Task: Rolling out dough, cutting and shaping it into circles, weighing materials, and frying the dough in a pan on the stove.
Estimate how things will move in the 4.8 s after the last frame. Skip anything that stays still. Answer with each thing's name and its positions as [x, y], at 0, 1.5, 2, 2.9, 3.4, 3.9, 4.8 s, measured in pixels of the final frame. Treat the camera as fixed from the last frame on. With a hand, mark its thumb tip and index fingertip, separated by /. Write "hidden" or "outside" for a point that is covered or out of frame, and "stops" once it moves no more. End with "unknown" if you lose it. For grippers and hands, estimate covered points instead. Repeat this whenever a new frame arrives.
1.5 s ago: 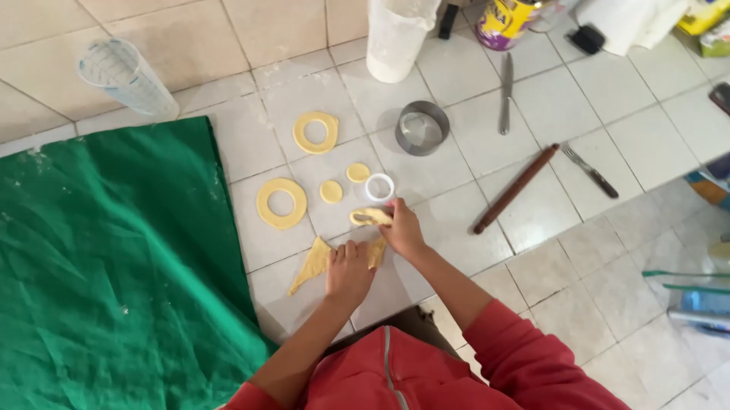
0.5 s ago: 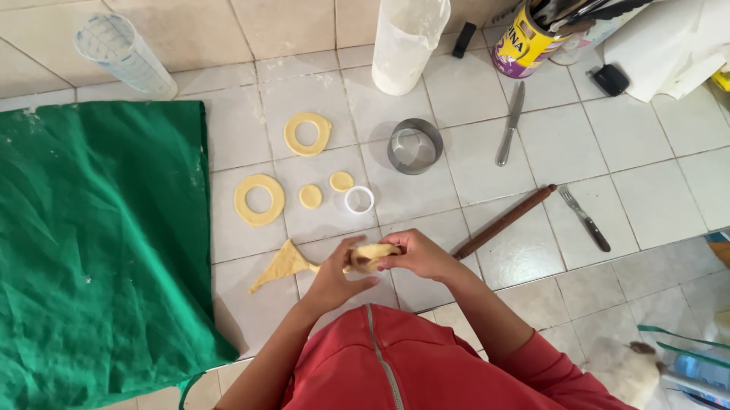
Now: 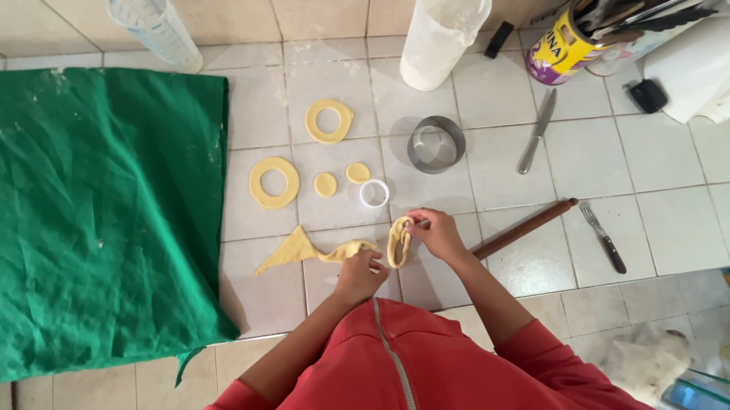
small piece of yellow dough: [399, 241] [410, 235] [411, 241] [413, 251] [461, 266] [465, 260] [465, 260]
wooden rolling pin: [524, 229] [524, 229] [524, 229] [524, 229] [537, 245] [475, 272] [476, 256]
left hand: [387, 271]/[381, 254] [399, 226]/[415, 224] [359, 214]/[402, 224] [395, 248]/[430, 253] [462, 263]/[458, 256] [469, 279]/[457, 246] [495, 278]/[451, 223]
right hand: [407, 227]/[407, 215] [404, 232]/[404, 211] [426, 204]/[424, 224] [422, 254]/[417, 229] [546, 254]/[538, 239] [478, 279]/[480, 251] [474, 267]/[495, 219]

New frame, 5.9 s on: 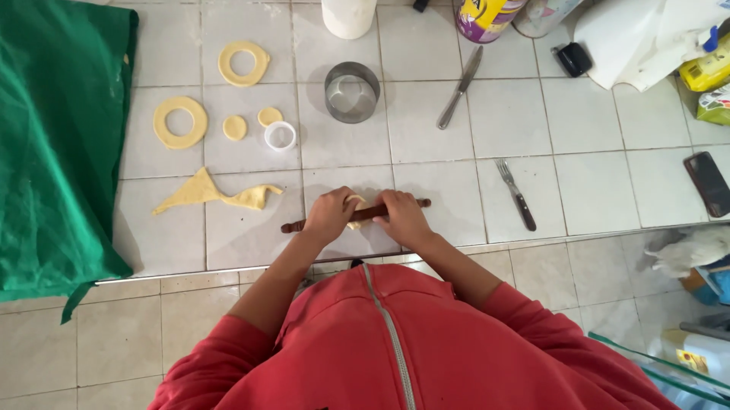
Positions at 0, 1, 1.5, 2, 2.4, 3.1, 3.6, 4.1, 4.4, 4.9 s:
small piece of yellow dough: [356, 211] [353, 196] [343, 205] [343, 205] [343, 205] [350, 195] [359, 207] [345, 215] stops
wooden rolling pin: [357, 215] [370, 220] [366, 224] [342, 205] [345, 199] [342, 192] [369, 211] [377, 224] [346, 220] [327, 208]
left hand: [356, 203]/[353, 202] [350, 193]/[352, 181] [323, 200]/[319, 186] [342, 227]/[302, 186] [359, 244]/[309, 195] [345, 197]/[337, 187] [344, 193]/[347, 192] [307, 246]/[307, 218] [342, 259]/[314, 224] [344, 238]/[287, 188]
right hand: [377, 222]/[378, 208] [390, 215]/[386, 208] [389, 226]/[387, 216] [359, 211]/[363, 174] [358, 207]/[364, 167] [375, 200]/[370, 184] [397, 205]/[398, 201] [419, 221]/[422, 210] [372, 227]/[369, 204] [338, 206]/[347, 153]

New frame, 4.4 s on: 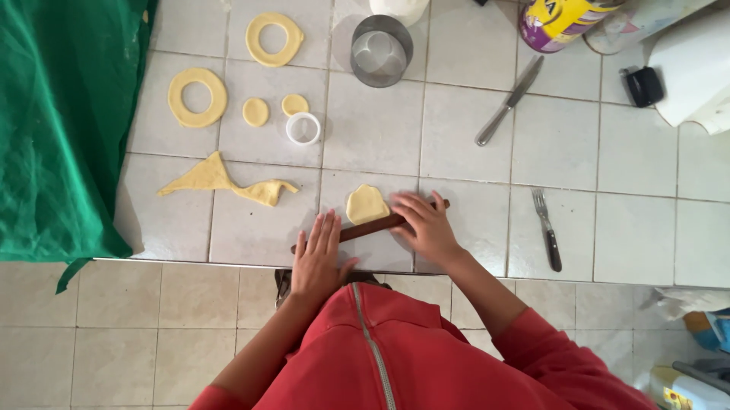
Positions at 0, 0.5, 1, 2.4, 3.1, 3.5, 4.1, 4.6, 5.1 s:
wooden rolling pin: [371, 227] [361, 211] [363, 210] [431, 268] [371, 245] [364, 224] [365, 228] [366, 248] [401, 223]
left hand: [357, 258]/[335, 217] [364, 238]/[314, 175] [362, 221]/[325, 164] [376, 208]/[367, 205] [359, 268]/[346, 236] [369, 259]/[333, 206] [374, 271]/[327, 214] [361, 291]/[319, 239] [323, 234]/[323, 218]
right hand: [394, 230]/[395, 205] [363, 202]/[384, 147] [369, 191]/[386, 143] [477, 293]/[482, 281] [420, 245]/[414, 235] [389, 206]/[403, 163] [387, 217]/[398, 172] [385, 252]/[407, 203] [442, 249]/[439, 234]

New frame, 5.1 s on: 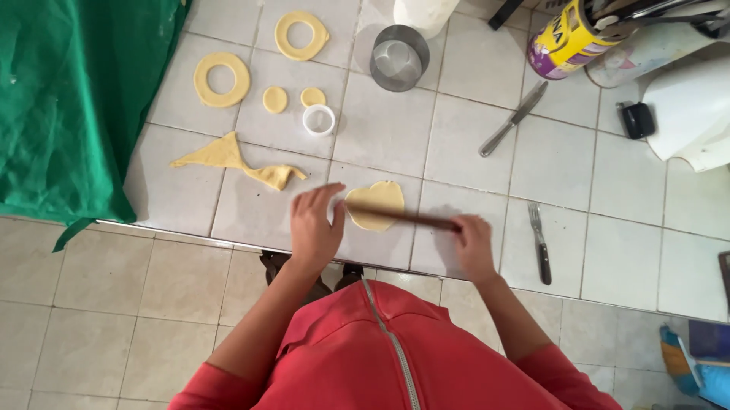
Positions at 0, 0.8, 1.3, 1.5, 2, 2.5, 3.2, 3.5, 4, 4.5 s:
small piece of yellow dough: [375, 206] [375, 204] [382, 209] [384, 176] [394, 201] [390, 204] [368, 181] stops
wooden rolling pin: [408, 216] [442, 151] stops
green cloth: [71, 102] [71, 102] [71, 102] [71, 102] [71, 102] [71, 102] [71, 102] [71, 102] [71, 102] outside
left hand: [344, 205]/[345, 190] [356, 185]/[354, 186] [355, 201]/[359, 204] [351, 194]/[359, 192] [377, 193]/[376, 176] [381, 188]/[371, 170] [295, 199]/[299, 176] [99, 293]/[60, 197] outside outside
right hand: [450, 238]/[448, 222] [380, 187]/[380, 178] [398, 198]/[401, 194] [405, 197]/[408, 190] [419, 209]/[419, 198] [429, 223]/[431, 213] [311, 270]/[312, 196] [81, 317]/[64, 178] outside outside

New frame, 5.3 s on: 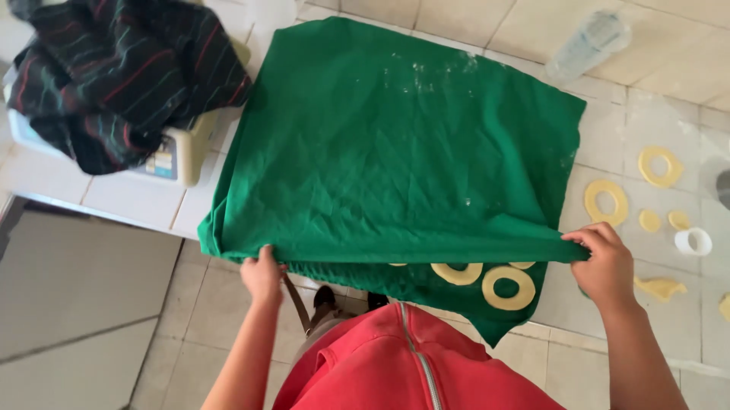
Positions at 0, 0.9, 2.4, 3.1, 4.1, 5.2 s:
green cloth: [405, 165] outside stops
black striped cloth: [125, 80] [162, 60] [595, 379] outside outside outside
left hand: [266, 245]/[270, 255] [128, 38]/[118, 25] outside/[715, 284] outside outside outside
right hand: [577, 251]/[566, 238] [467, 257]/[470, 248] outside outside outside outside

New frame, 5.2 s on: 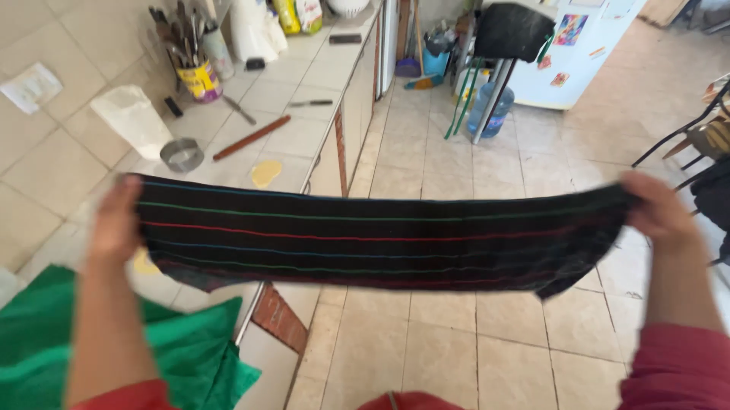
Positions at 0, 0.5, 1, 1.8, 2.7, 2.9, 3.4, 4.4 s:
black striped cloth: [382, 239] [374, 246] [379, 299] [456, 156] [512, 69] [500, 75] [494, 38] outside
left hand: [129, 181]/[135, 181] [387, 221]/[374, 237] [345, 291]/[343, 279] [342, 137]/[345, 127] [434, 79]/[429, 53] [434, 65]/[430, 72] [445, 8]/[447, 9] [517, 2]/outside
right hand: [632, 180]/[620, 186] [394, 223]/[394, 209] [434, 239]/[422, 233] [607, 142]/[618, 141] [563, 119]/[577, 90] [555, 110]/[557, 104] [552, 50]/[556, 48] outside

